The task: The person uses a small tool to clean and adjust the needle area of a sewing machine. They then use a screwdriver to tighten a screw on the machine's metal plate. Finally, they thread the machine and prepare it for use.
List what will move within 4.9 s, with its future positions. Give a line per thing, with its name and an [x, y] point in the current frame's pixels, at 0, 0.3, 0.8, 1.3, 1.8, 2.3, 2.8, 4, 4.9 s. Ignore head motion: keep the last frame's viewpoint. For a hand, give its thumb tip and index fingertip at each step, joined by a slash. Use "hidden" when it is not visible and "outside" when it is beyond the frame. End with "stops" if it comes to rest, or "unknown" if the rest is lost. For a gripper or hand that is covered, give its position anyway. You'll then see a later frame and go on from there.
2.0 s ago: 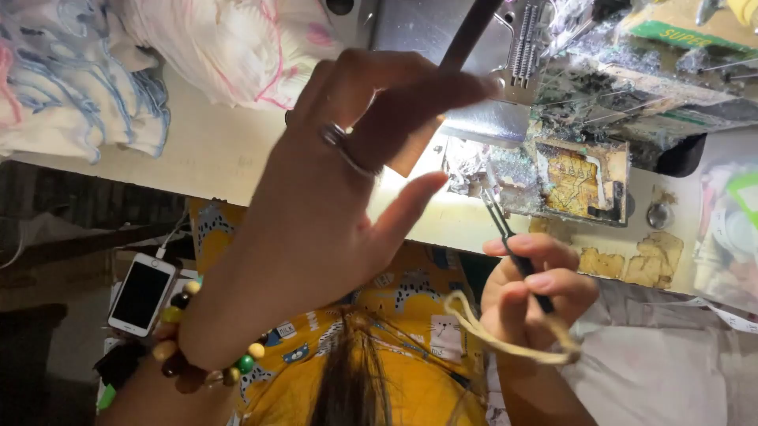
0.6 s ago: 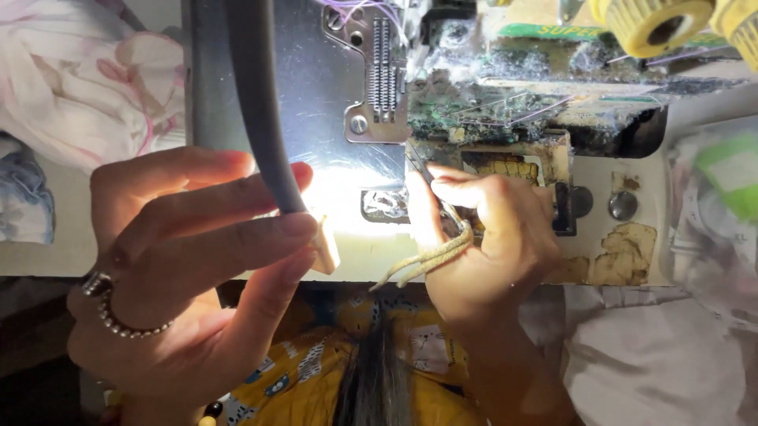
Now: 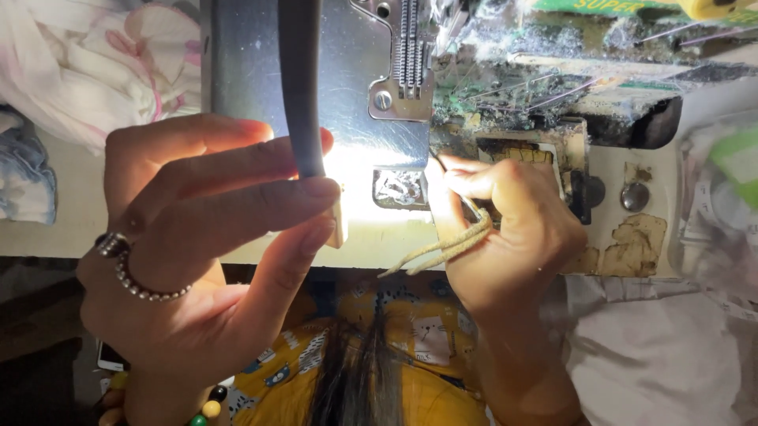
gooseneck LED work lamp: [307, 142] [298, 143] [329, 137] [329, 120] [324, 124] [313, 123] [361, 129] [353, 132] [340, 130]
black tweezers with beige cord: [465, 199] [463, 206] [462, 172] [477, 179] [468, 158] [439, 208] [450, 256] [489, 233] [484, 324]
left hand: [324, 196]/[319, 194] [316, 192]/[312, 193] [308, 194]/[303, 196] [305, 188]/[298, 185] [313, 195]/[305, 188] [322, 198]/[315, 190] [344, 191]/[337, 177] [360, 193]/[354, 175] [343, 193]/[348, 183]
right hand: [457, 170]/[459, 195] [447, 167]/[452, 207] [468, 141]/[451, 153] [460, 133]/[461, 182] [448, 145]/[460, 144] [429, 197]/[450, 224] [411, 232]/[442, 246] [450, 197]/[481, 214] [457, 315]/[465, 312]

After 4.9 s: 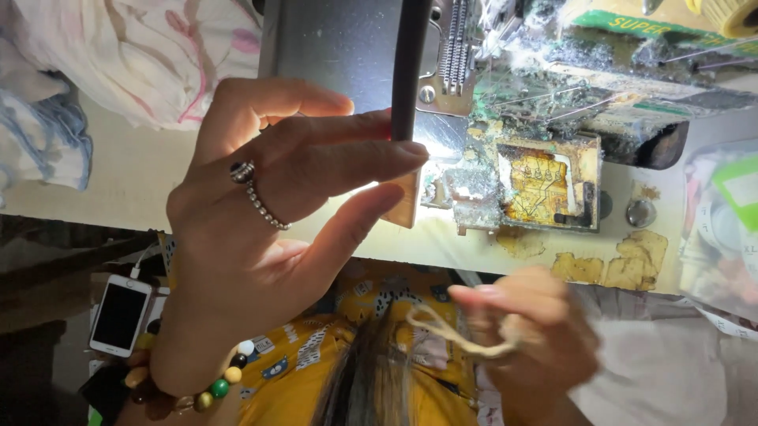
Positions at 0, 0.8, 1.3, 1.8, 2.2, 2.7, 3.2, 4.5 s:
gooseneck LED work lamp: [404, 112] [398, 124] [398, 120] [406, 133] [409, 137] [410, 143] [408, 148] [384, 134]
black tweezers with beige cord: [497, 315] [557, 188] [527, 173] [547, 178] [547, 179] [567, 208] [547, 229] [530, 200]
left hand: [396, 171]/[408, 158] [398, 198]/[404, 173] [394, 192]/[402, 174] [406, 203]/[406, 175] [413, 215]/[410, 176] [414, 225]/[410, 176] [409, 227]/[409, 181] [383, 218]/[378, 178]
right hand: [472, 306]/[481, 302] [547, 184]/[585, 195] [510, 150]/[539, 168] [536, 162]/[567, 180] [540, 164]/[569, 185] [559, 191]/[593, 218] [533, 209]/[560, 238] [519, 188]/[550, 212]

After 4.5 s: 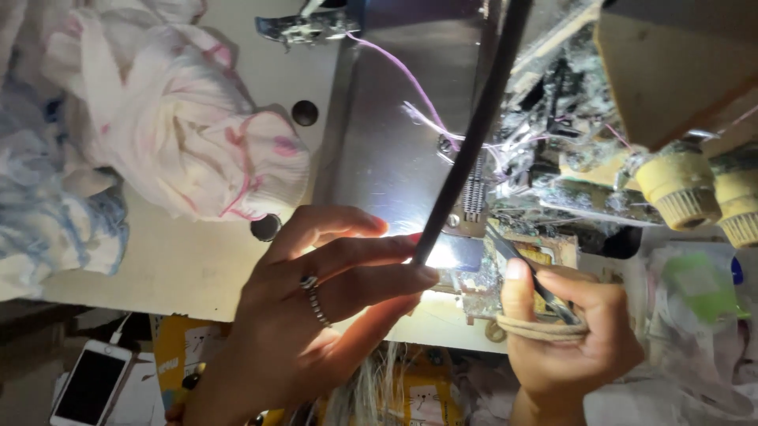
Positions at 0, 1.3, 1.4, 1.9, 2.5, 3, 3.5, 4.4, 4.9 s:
black tweezers with beige cord: [531, 272] [536, 266] [531, 268] [501, 259] [512, 255] [524, 253] [510, 247] [532, 246] [534, 252]
left hand: [425, 296]/[432, 270] [428, 290]/[438, 263] [426, 287]/[437, 267] [422, 286]/[430, 271] [422, 276]/[430, 261] [423, 275]/[432, 260] [417, 274]/[428, 261] [424, 273]/[435, 256] [425, 286]/[444, 259]
right hand: [521, 262]/[547, 284] [528, 249]/[551, 274] [519, 255]/[544, 275] [484, 245]/[507, 266] [494, 243]/[523, 263] [517, 236]/[537, 260] [493, 234]/[522, 254] [516, 241]/[541, 255] [507, 260]/[529, 266]

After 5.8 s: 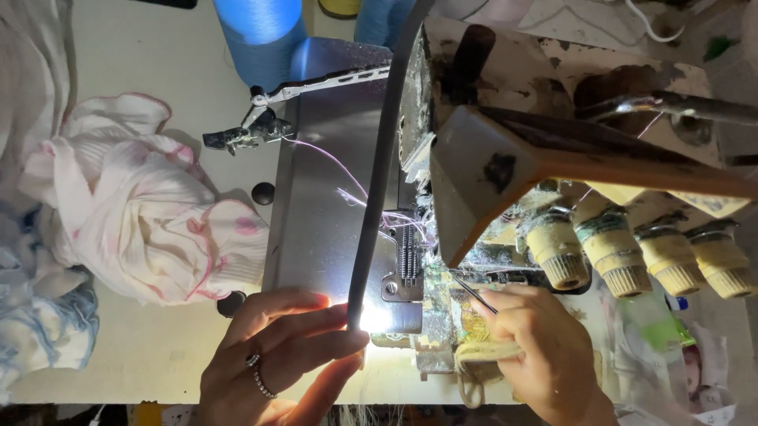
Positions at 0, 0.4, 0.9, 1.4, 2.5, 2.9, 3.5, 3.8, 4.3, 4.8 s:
gooseneck LED work lamp: [356, 296] [357, 299] [357, 295] [365, 282] [316, 269] [361, 257] [358, 261] [347, 274] [367, 294] [373, 313]
black tweezers with beige cord: [487, 304] [513, 329] [499, 312] [516, 336] [480, 355] [457, 345] [469, 355] [456, 334] [460, 329] [448, 324]
left hand: [369, 359]/[366, 330] [367, 358]/[364, 327] [360, 357]/[361, 332] [356, 351]/[356, 337] [387, 349]/[375, 326] [413, 373]/[411, 336] [412, 378]/[411, 339] [402, 374]/[402, 339] [397, 342]/[404, 331] [394, 351]/[400, 338]
right hand: [475, 317]/[497, 329] [495, 319]/[529, 354] [493, 303]/[519, 336] [509, 327]/[540, 364] [453, 351]/[485, 350] [456, 350]/[471, 365] [473, 346]/[476, 355] [464, 328]/[468, 344] [449, 322]/[463, 336] [435, 311]/[448, 330]

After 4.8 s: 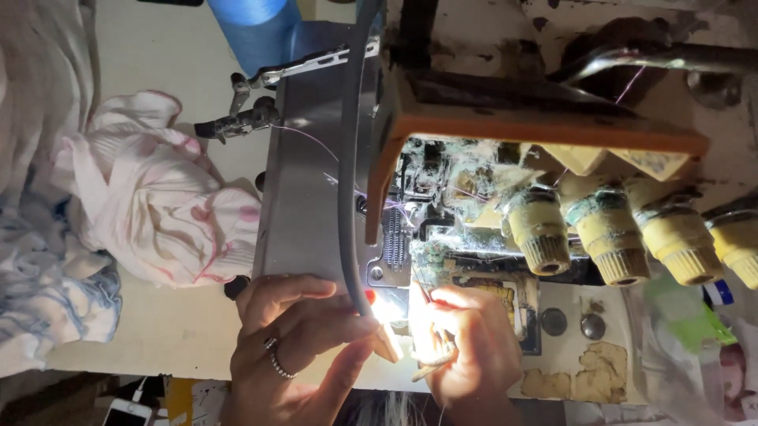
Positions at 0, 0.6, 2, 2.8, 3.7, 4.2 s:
gooseneck LED work lamp: [358, 298] [340, 298] [263, 157] stops
black tweezers with beige cord: [431, 310] [435, 317] [408, 422] [320, 390] [313, 387] [341, 352]
small clump of thread and lint: hidden hidden [291, 358] [259, 349] [245, 341] [247, 367]
left hand: [368, 335]/[369, 322] [351, 336]/[354, 319] [279, 378]/[284, 359] [227, 365]/[251, 330] [218, 361]/[235, 332] [204, 376]/[220, 350]
right hand: [417, 296]/[432, 317] [430, 312]/[432, 327] [395, 423]/[415, 406] [264, 362]/[288, 405] [244, 360]/[279, 381] [263, 373]/[305, 368]

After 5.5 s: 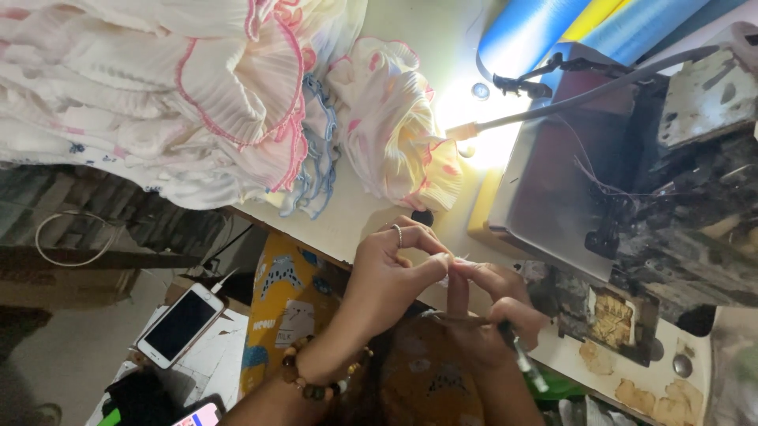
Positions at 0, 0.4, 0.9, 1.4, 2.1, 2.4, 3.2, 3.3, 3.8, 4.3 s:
gooseneck LED work lamp: [489, 123] [489, 123] [489, 123] [489, 123] [489, 123] [511, 116] outside outside outside outside
black tweezers with beige cord: [513, 341] [486, 289] [493, 297] [544, 348] [638, 324] [639, 331] [632, 331] [632, 333] [624, 327] [644, 334]
small clump of thread and lint: [451, 263] [438, 274] hidden hidden hidden hidden hidden hidden hidden hidden
left hand: [447, 258]/[449, 262] [423, 238]/[428, 256] [417, 244]/[422, 244] [425, 254]/[418, 283] [456, 204]/[462, 210] [488, 132]/[487, 139] outside outside outside outside
right hand: [450, 276]/[491, 313] [459, 278]/[458, 275] [500, 317]/[501, 306] [540, 352]/[533, 362] [620, 328]/[633, 288] [620, 373]/[619, 307] [636, 399]/[614, 315] [615, 412]/[619, 321] [622, 415]/[615, 323] [637, 423]/[635, 323]

